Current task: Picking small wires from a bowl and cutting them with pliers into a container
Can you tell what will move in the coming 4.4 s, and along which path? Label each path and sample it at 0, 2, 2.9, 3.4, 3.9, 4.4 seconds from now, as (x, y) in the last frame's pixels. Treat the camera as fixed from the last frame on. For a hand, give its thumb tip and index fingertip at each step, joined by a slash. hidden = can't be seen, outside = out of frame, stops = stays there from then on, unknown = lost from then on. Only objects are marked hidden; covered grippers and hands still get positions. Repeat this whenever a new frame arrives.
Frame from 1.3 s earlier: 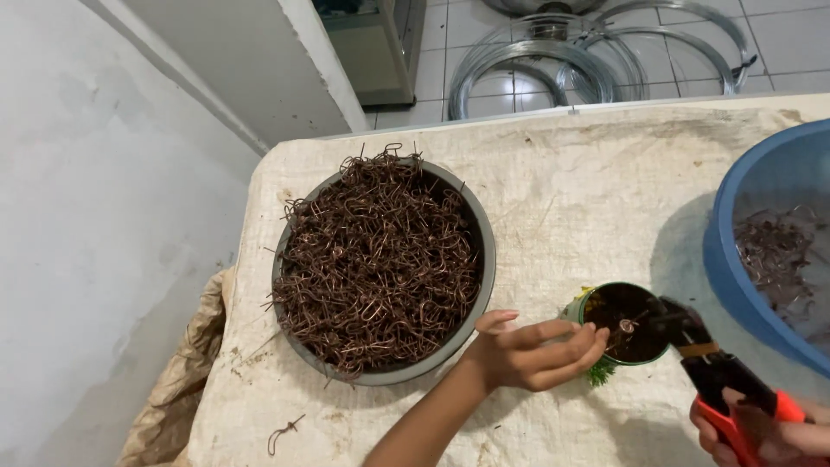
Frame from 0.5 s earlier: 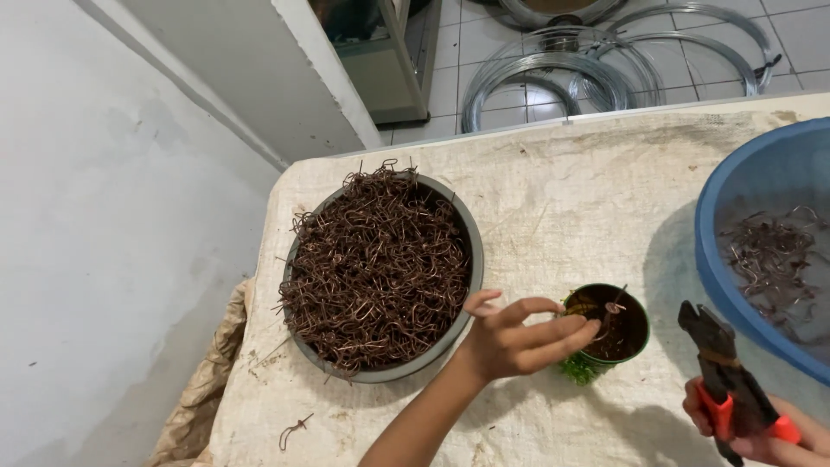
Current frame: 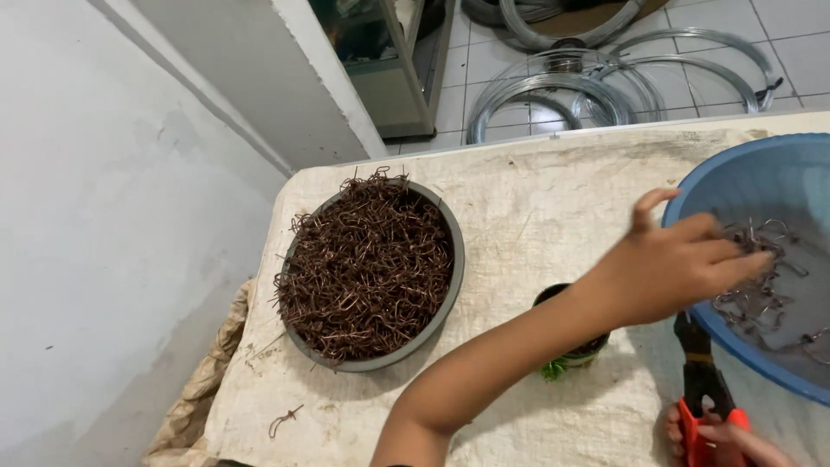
black pliers with red handles: (704, 392) hidden (659, 402) (652, 406) (651, 410) (649, 402)
small bent brown wire: hidden (499, 287) (552, 297) (567, 319) (621, 342) (616, 328)
left hand: (693, 260)/(755, 261) (483, 293)/(495, 285) (554, 305)/(553, 318) (558, 348)/(554, 348) (561, 337)/(566, 288) (576, 329)/(582, 316)

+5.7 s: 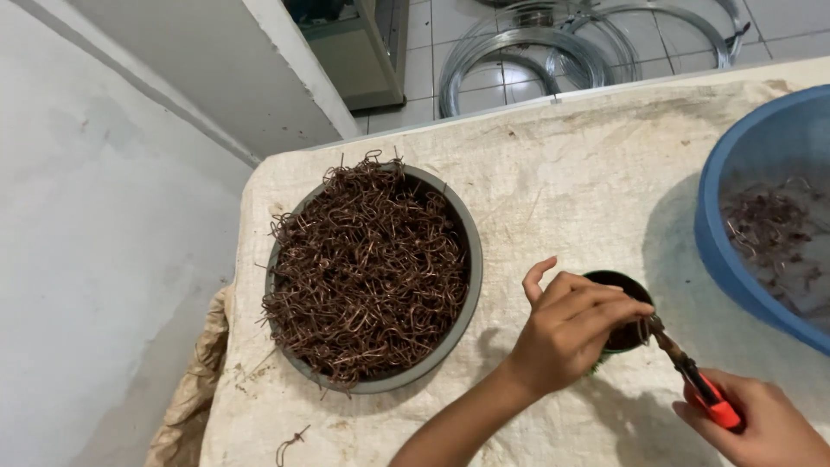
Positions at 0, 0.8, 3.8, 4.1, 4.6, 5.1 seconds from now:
black pliers with red handles: (693, 374) (717, 372) hidden hidden (681, 370) (669, 386)
small bent brown wire: (646, 324) (681, 273) hidden hidden hidden hidden
small bent brown wire: hidden hidden (555, 288) (621, 315) (639, 299) (640, 280)
left hand: (617, 310)/(639, 308) (667, 277)/(671, 266) (535, 291)/(556, 254) (601, 320)/(637, 286) (626, 293)/(645, 268) (624, 276)/(629, 250)
right hand: (668, 402)/(700, 417) (703, 408)/(687, 397) unknown

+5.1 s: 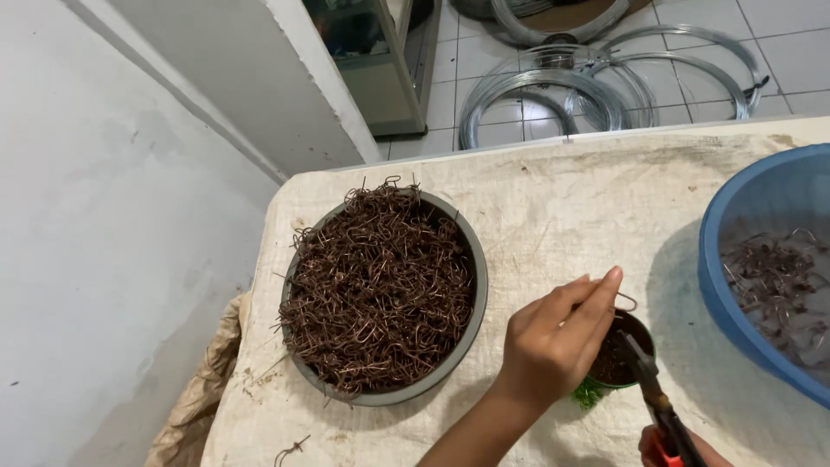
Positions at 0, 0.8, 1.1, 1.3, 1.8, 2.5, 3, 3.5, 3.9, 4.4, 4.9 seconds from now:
black pliers with red handles: (670, 425) (672, 420) (688, 423) (693, 423) (707, 415) (702, 422) (702, 409) (692, 398) (689, 391) (699, 388) (709, 394)
small bent brown wire: (624, 302) (666, 337) (665, 337) (654, 338) (650, 329) (642, 357) (641, 363) (637, 362) (639, 371) (652, 379) (634, 370)
left hand: (612, 299)/(614, 274) (655, 345)/(656, 316) (641, 368)/(655, 334) (652, 373)/(658, 345) (639, 338)/(642, 325) (641, 371)/(638, 358) (637, 375)/(629, 364) (625, 371)/(619, 359) (633, 382)/(625, 369) (645, 393)/(638, 382) (620, 377)/(620, 368)
right hand: (657, 450)/(652, 441) outside/(646, 459) outside/(674, 466) outside outside/(698, 447) outside/(709, 448) (717, 462)/(724, 438) (704, 445)/(704, 417) (687, 421)/(697, 392) (733, 428)/(707, 365) (687, 428)/(694, 380)

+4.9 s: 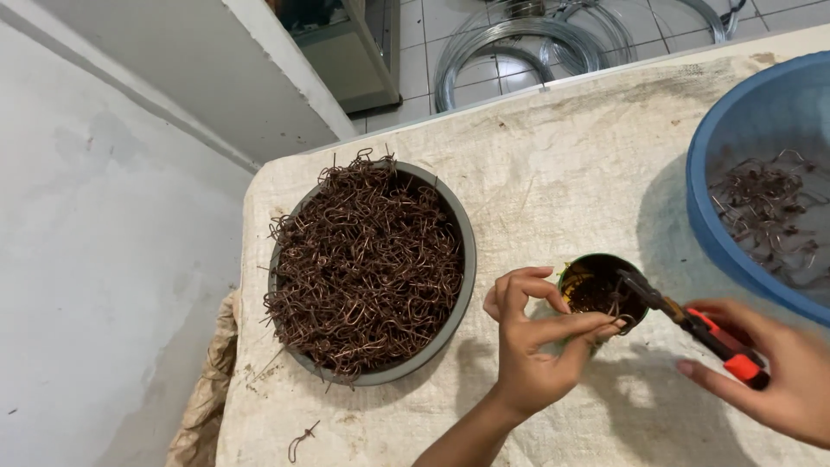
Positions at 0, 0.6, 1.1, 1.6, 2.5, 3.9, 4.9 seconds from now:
black pliers with red handles: (700, 328) (695, 345) (693, 341) (684, 338) (664, 334) (689, 332) (684, 298)
left hand: (608, 324)/(606, 315) (615, 326)/(614, 323) (614, 325)/(610, 319) (613, 325)/(614, 322) (609, 326)/(599, 316) outside (602, 271)/(617, 242)
right hand: (681, 364)/(685, 316) (683, 389)/(689, 338) (679, 382)/(694, 328) (672, 375)/(690, 320) (686, 356)/(688, 325) (666, 332)/(678, 349) (694, 322)/(670, 328)

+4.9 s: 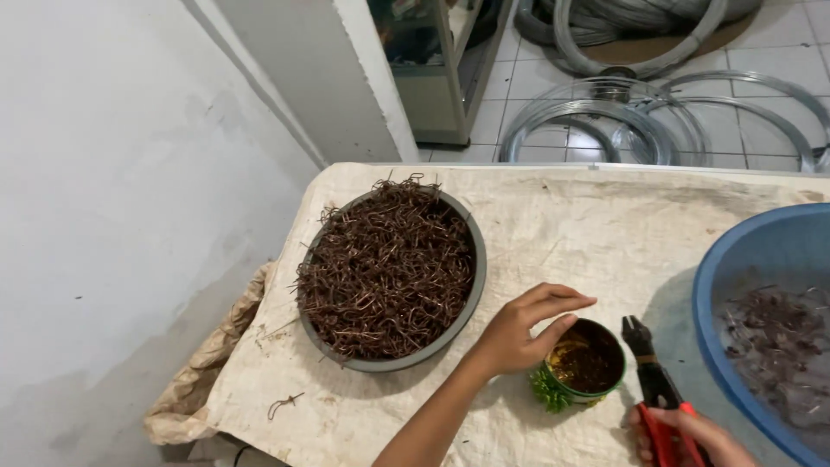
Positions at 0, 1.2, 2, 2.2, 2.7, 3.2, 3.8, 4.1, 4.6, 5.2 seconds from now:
black pliers with red handles: (659, 387) (654, 386) (655, 388) (660, 391) (666, 387) (668, 388) (669, 381) (665, 390) (663, 382) (690, 421)
small bent brown wire: hidden hidden hidden hidden hidden hidden hidden hidden (473, 239) (566, 337)
left hand: (572, 322)/(592, 302) (455, 233)/(451, 242) (431, 213)/(432, 214) (428, 209)/(429, 206) (409, 201)/(419, 202) (400, 197)/(411, 205) (423, 208)/(434, 220) (425, 213)/(427, 233) (470, 230)/(477, 235) (567, 352)/(571, 341)
right hand: (662, 411)/(639, 411) (644, 406)/(628, 411) (648, 407)/(627, 414) (649, 406)/(631, 417) (654, 405)/(634, 418) (658, 410)/(641, 420) (660, 405)/(641, 410) (656, 403)/(635, 420) (655, 402)/(634, 410) (662, 454)/(667, 436)

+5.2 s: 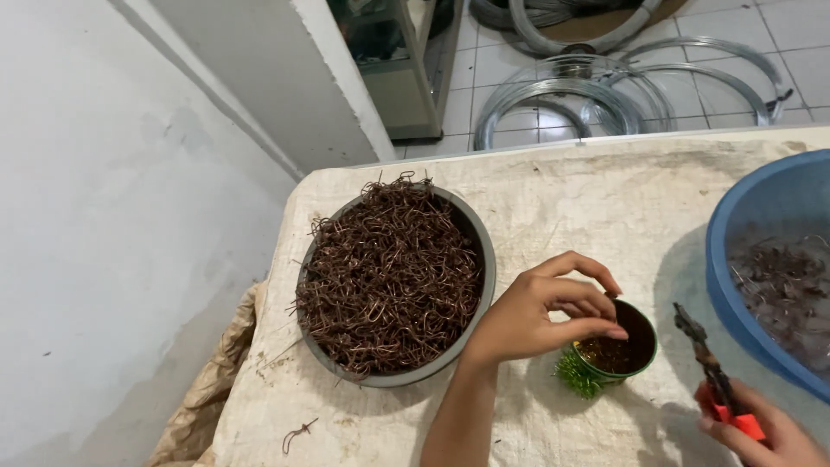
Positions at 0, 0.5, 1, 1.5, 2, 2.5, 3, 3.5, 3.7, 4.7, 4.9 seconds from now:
black pliers with red handles: (717, 379) (717, 366) (695, 374) (688, 386) (692, 386) (687, 387) (694, 378) (693, 377) (687, 379) (682, 377) (682, 375)
small bent brown wire: (610, 318) (619, 312) (611, 328) (619, 345) (629, 353) hidden hidden hidden hidden hidden hidden
left hand: (614, 333)/(615, 321) (615, 341)/(624, 331) (612, 351)/(624, 344) (615, 366)/(623, 365) (626, 372)/(631, 370) (625, 370)/(633, 362) (626, 367)/(641, 359) (624, 364)/(634, 356) (624, 365)/(635, 360) (619, 370)/(632, 368) (620, 369)/(621, 369)
right hand: (696, 416)/(696, 397) (711, 412)/(734, 357) (695, 426)/(722, 362) (692, 432)/(711, 375) (713, 430)/(716, 385) (695, 430)/(713, 405) (711, 430)/(718, 369) (692, 432)/(717, 361) (679, 432)/(712, 367) (701, 427)/(706, 351) (689, 408)/(720, 356)

